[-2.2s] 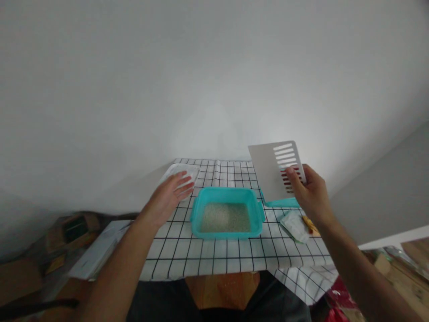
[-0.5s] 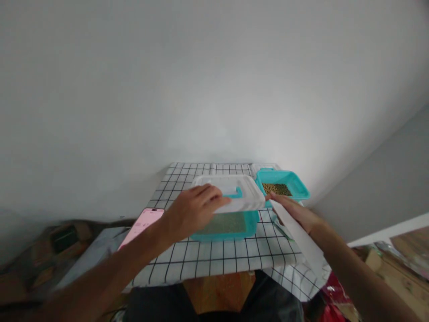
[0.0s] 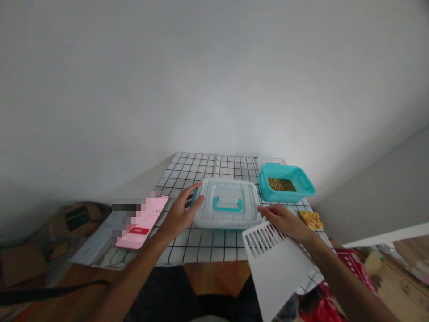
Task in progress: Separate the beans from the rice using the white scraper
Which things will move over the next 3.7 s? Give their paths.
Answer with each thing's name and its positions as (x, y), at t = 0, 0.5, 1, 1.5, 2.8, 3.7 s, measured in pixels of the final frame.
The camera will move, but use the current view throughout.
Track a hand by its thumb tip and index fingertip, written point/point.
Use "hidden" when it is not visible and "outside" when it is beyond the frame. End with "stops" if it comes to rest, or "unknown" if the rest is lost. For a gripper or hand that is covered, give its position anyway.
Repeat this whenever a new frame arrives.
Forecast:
white slotted scraper: (276, 267) (276, 256) (265, 259) (270, 192) (279, 178) (228, 164)
teal box of beans: (286, 183) (286, 183) (286, 183) (286, 183) (288, 182) (236, 169)
left hand: (203, 199)/(203, 185) (201, 195)/(203, 194) (206, 193)/(205, 193) (231, 160)/(227, 159) (279, 167)/(267, 169) (229, 153)/(224, 150)
right hand: (261, 209)/(263, 223) (259, 209)/(262, 219) (254, 207)/(260, 218) (270, 156)/(278, 173) (293, 164)/(293, 170) (254, 161)/(253, 163)

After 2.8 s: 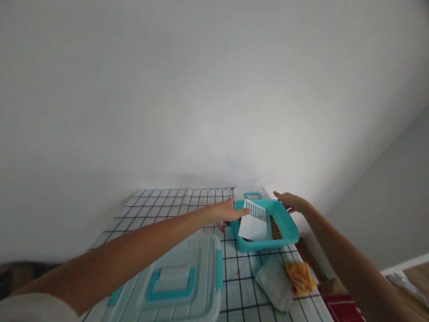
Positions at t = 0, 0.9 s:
white slotted scraper: (255, 222) (193, 207)
teal box of beans: (266, 226) (203, 212)
left hand: (251, 209)/(241, 209) (191, 195)/(190, 188)
right hand: (274, 196)/(275, 202) (227, 198)/(227, 199)

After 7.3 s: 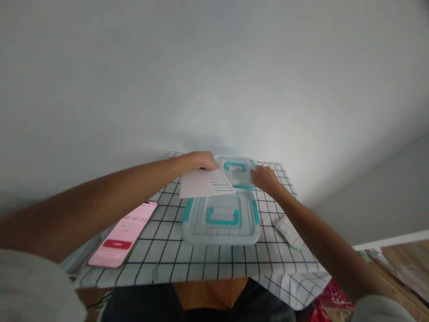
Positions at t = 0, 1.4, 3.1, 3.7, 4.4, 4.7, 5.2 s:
white slotted scraper: (204, 183) (179, 191) (96, 246) (244, 192) (243, 187) (279, 181) (298, 178)
teal box of rice: hidden (232, 225) (223, 225) (287, 194) (296, 200) stops
clear lid with teal handle: (222, 216) (222, 216) (226, 220) (292, 185) (304, 193) stops
teal box of beans: (236, 181) (235, 178) (274, 164) stops
clear lid with teal handle: (236, 170) (234, 169) (279, 157) stops
left hand: (217, 172)/(213, 171) (212, 169)/(209, 177) (195, 211)/(191, 214) (273, 183)/(265, 187) (274, 176)/(261, 184) (289, 150)/(276, 155) (294, 177)/(284, 162)
right hand: (250, 175)/(254, 171) (261, 172)/(254, 181) (253, 211)/(246, 217) (309, 183)/(302, 187) (317, 181)/(313, 182) (313, 181)/(299, 180) (303, 168)/(300, 166)

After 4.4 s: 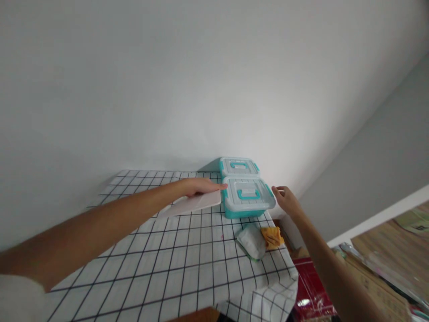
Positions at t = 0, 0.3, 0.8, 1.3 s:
white slotted scraper: (193, 204) (233, 192) (253, 187) (248, 190)
left hand: (228, 187)/(218, 197) (241, 160)/(232, 166) (251, 186)/(243, 172) (261, 233)/(254, 232)
right hand: (273, 187)/(273, 189) (258, 190)/(249, 190) (260, 176)/(259, 174) (285, 234)/(281, 212)

